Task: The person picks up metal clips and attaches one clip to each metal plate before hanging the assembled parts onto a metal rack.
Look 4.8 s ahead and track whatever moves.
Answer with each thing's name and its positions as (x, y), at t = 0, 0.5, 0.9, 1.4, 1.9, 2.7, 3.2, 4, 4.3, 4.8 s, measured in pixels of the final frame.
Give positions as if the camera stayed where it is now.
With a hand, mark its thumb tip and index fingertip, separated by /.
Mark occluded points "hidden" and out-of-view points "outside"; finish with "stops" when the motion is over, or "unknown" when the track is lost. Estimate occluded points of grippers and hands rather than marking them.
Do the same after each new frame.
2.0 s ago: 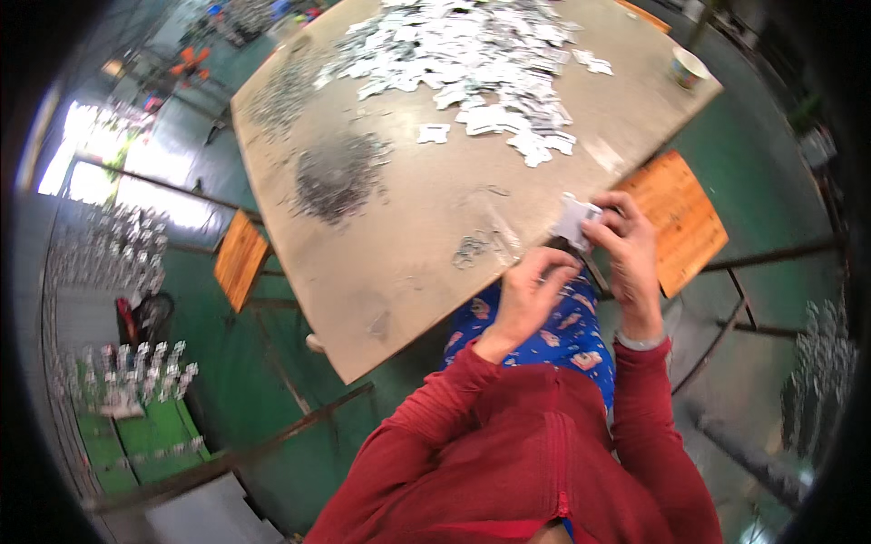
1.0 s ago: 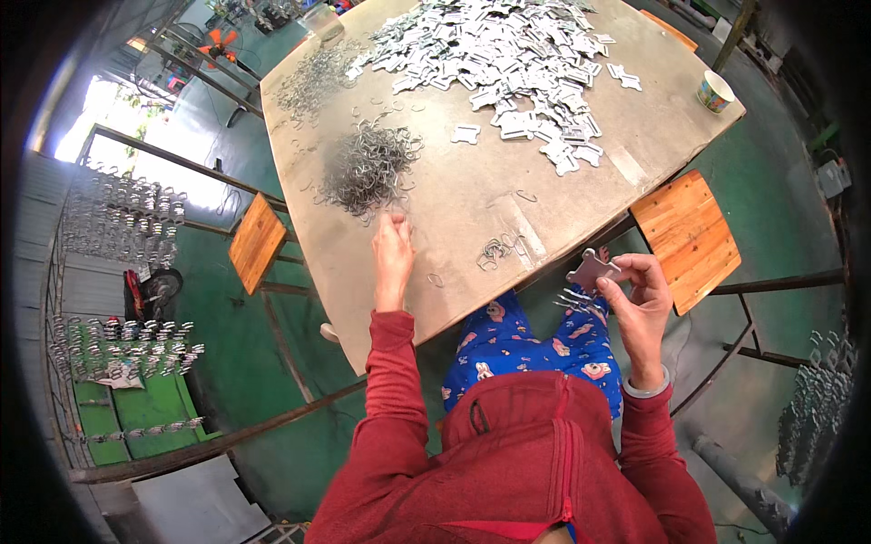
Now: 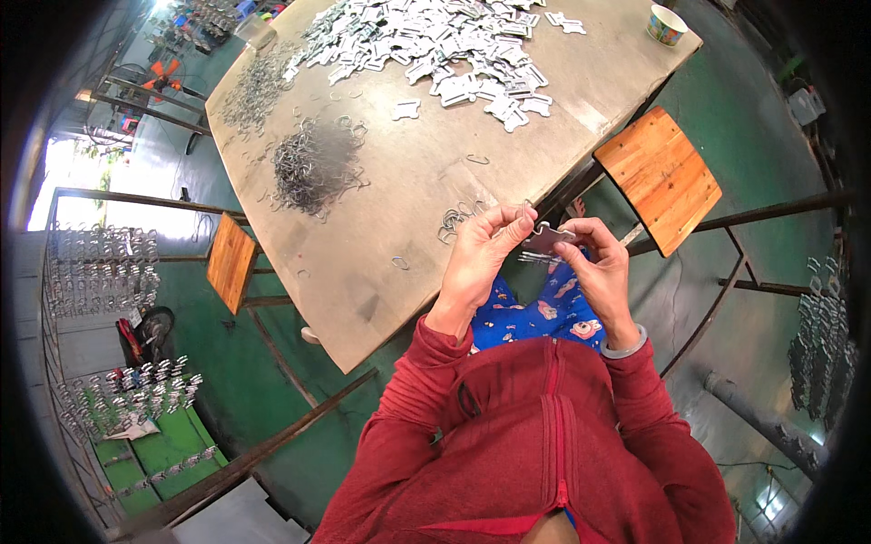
chain of metal plates and clips: (546, 242) (560, 242) (555, 248) (545, 237) (535, 247) (517, 264) (524, 277) (541, 256) (535, 263) (545, 239)
silver metal plate: hidden hidden (532, 108) (538, 195) (540, 196) (546, 233) (552, 237) (550, 226) (545, 236) (548, 234)
left hand: (527, 219)/(534, 219) (540, 241)/(541, 235) (537, 251)/(534, 244) (543, 239)/(540, 234) (547, 252)/(545, 241) (344, 209)/(340, 208) (361, 269)/(357, 264) (436, 211)/(442, 204) (533, 218)/(537, 213) (534, 220)/(540, 214)
right hand: (557, 245)/(561, 232) (561, 143)/(557, 131) (542, 117)/(543, 106) (559, 198)/(548, 181) (556, 198)/(550, 174) (569, 235)/(568, 212) (572, 240)/(571, 216) (569, 230)/(567, 207) (566, 240)/(565, 220) (558, 245)/(557, 233)

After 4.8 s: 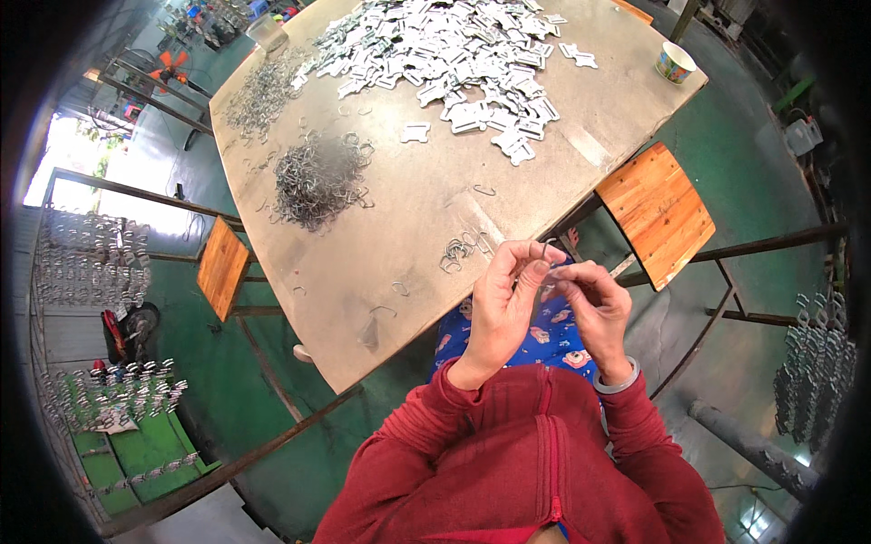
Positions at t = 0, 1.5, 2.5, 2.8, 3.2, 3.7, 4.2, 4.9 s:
chain of metal plates and clips: (551, 277) (560, 278) (552, 262) (517, 264) (523, 266) (536, 292) (541, 293) (551, 283)
silver metal plate: hidden (504, 144) (552, 220) (543, 243) (542, 247) (548, 265) (560, 268) (566, 259)
left hand: (543, 260)/(549, 254) (545, 281)/(544, 276) (544, 263)/(541, 252) (396, 206)/(389, 200) (366, 192)/(363, 190) (467, 234)/(476, 226) (549, 257)/(551, 252) (549, 244)/(554, 247)
right hand: (561, 283)/(561, 271) (505, 150)/(519, 139) (553, 219)/(565, 209) (546, 250)/(556, 238) (547, 255)/(560, 248) (551, 268)/(554, 251) (558, 274)/(558, 259) (565, 264)/(564, 253)

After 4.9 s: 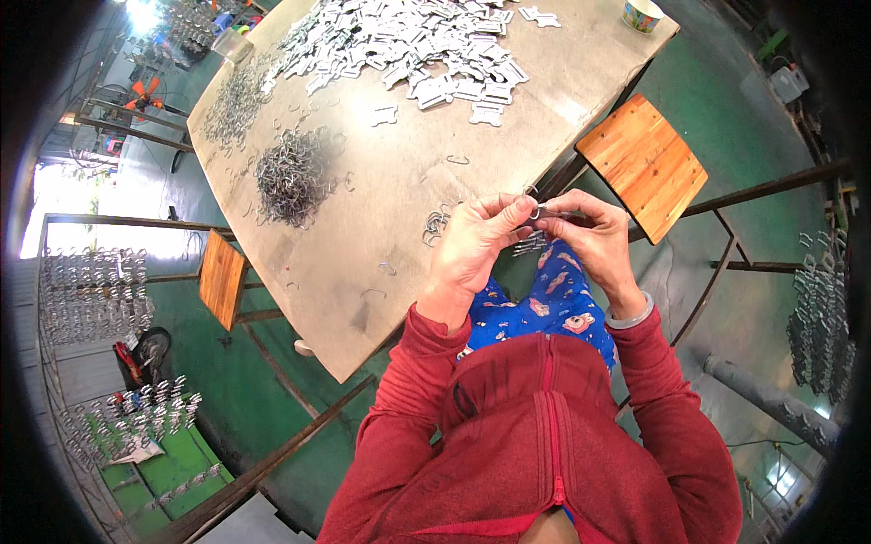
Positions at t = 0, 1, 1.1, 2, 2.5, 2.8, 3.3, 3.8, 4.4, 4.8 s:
chain of metal plates and clips: (532, 242) (538, 243) (535, 234) (551, 214) (503, 226) (506, 220) (523, 237) (556, 238) (779, 351) hidden
silver metal plate: (486, 114) (478, 112) (484, 107) (551, 183) (521, 198) (516, 196) (535, 207) (717, 282) hidden hidden
left hand: (523, 202)/(530, 204) (535, 252)/(527, 242) (529, 247)/(522, 236) (531, 226)/(529, 218) (347, 187)/(342, 190) (323, 181)/(318, 181) (517, 201)/(523, 192) (551, 185)/(550, 178) (836, 256)/(835, 245) (742, 211)/(744, 204)
right hand: (544, 221)/(542, 209) (477, 121)/(487, 109) (483, 113)/(494, 109) (544, 187)/(528, 153) (539, 196)/(528, 175) (542, 189)/(533, 177) (554, 201)/(546, 192) (579, 208)/(573, 184) (817, 289)/(838, 270) unknown

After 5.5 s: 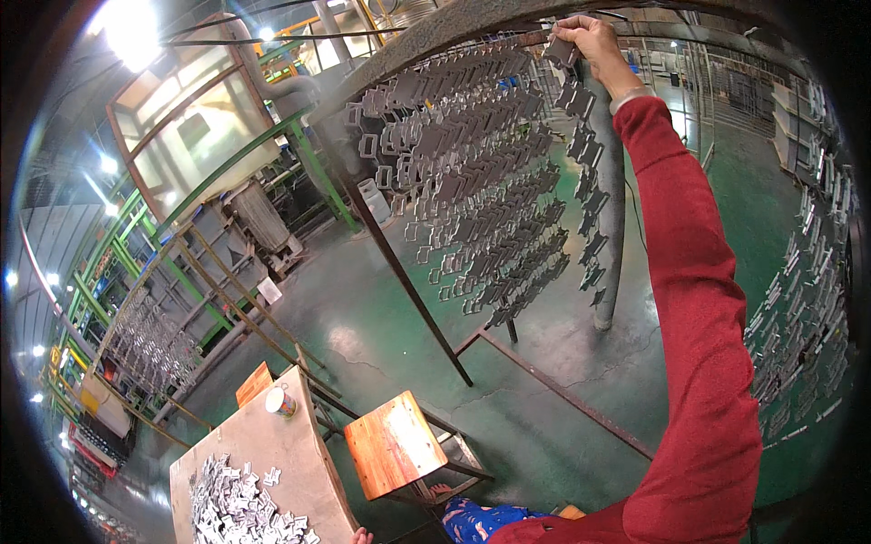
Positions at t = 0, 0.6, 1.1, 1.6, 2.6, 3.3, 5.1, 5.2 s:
silver metal plate: hidden hidden hidden hidden hidden (312, 511) outside outside
left hand: (364, 538)/(362, 532) (368, 535)/(369, 524) outside outside outside outside outside outside

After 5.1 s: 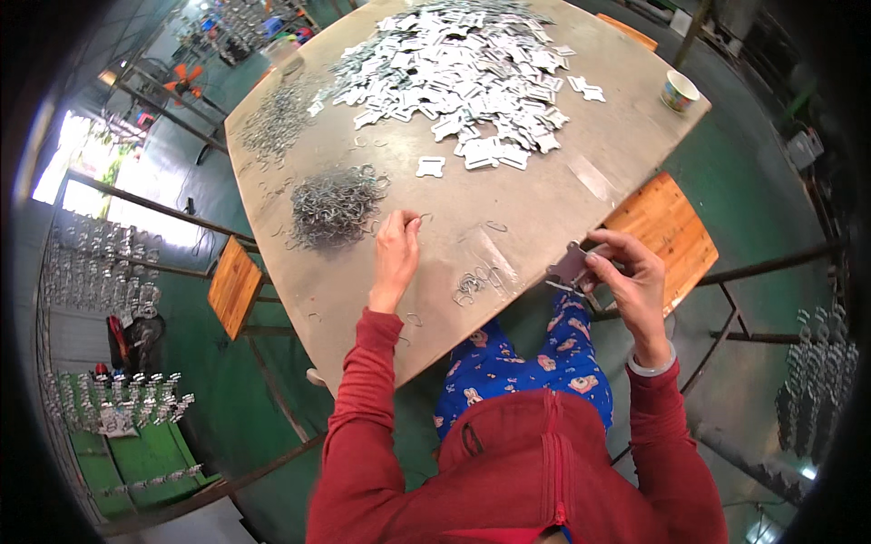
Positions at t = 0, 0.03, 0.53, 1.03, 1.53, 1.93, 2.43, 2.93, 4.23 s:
chain of metal plates and clips: (563, 286) (562, 287) (565, 299) (573, 277) (559, 291) (559, 295) (568, 292) (545, 290) (563, 315)
silver metal plate: hidden hidden hidden hidden (543, 143) (548, 173) (557, 243) (565, 262) (569, 296)
left hand: (419, 220)/(418, 218) (430, 221)/(431, 218) (562, 263)/(564, 258) (561, 274)/(562, 267) (555, 295)/(554, 290) (551, 297)/(553, 291) (562, 290)/(563, 283) (466, 251)/(459, 243) (553, 277)/(555, 276)
right hand: (591, 260)/(590, 239) (591, 261)/(590, 239) (590, 279)/(588, 270) (588, 283)/(586, 274) (550, 145)/(537, 131) (554, 168)/(558, 165) (571, 243)/(572, 222) (581, 263)/(590, 247) (584, 301)/(587, 286)

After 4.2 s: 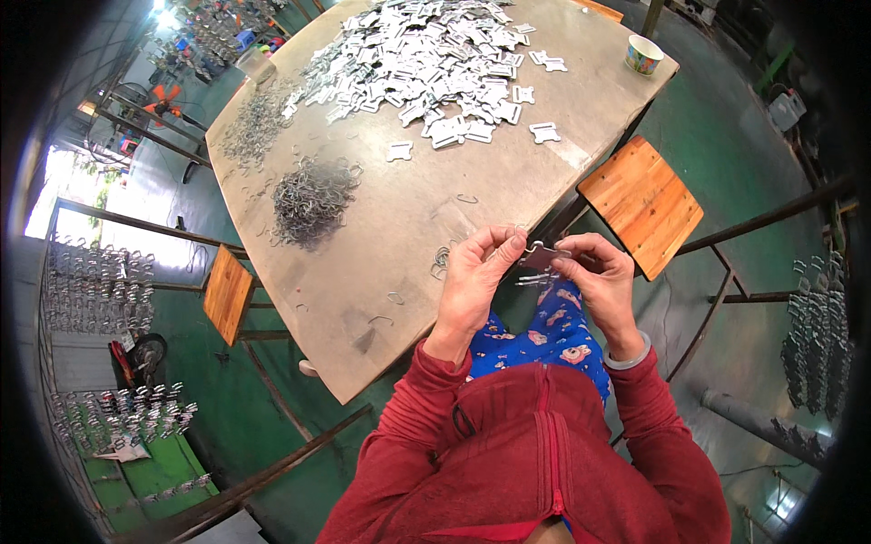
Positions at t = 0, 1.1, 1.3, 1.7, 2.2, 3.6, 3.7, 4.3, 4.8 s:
chain of metal plates and clips: (536, 277) (549, 264) (547, 261) (550, 257) (513, 265) (556, 277) (552, 273) (557, 260) (562, 266)
silver metal plate: (544, 132) (534, 167) (538, 199) (541, 218) (527, 239) (562, 257) (561, 257) (566, 247) hidden
left hand: (520, 239)/(523, 239) (537, 269)/(540, 260) (543, 264)/(544, 255) (546, 260)/(544, 258) (376, 199)/(377, 194) (543, 238)/(549, 233) (547, 236)/(553, 235) (549, 238)/(553, 237) (541, 273)/(541, 264)
right hand: (557, 261)/(559, 246) (545, 162)/(551, 154) (553, 193)/(559, 186) (559, 213)/(566, 206) (553, 242)/(564, 234) (579, 257)/(578, 248) (579, 257)/(579, 248) (577, 260)/(580, 248) (521, 131)/(518, 122)

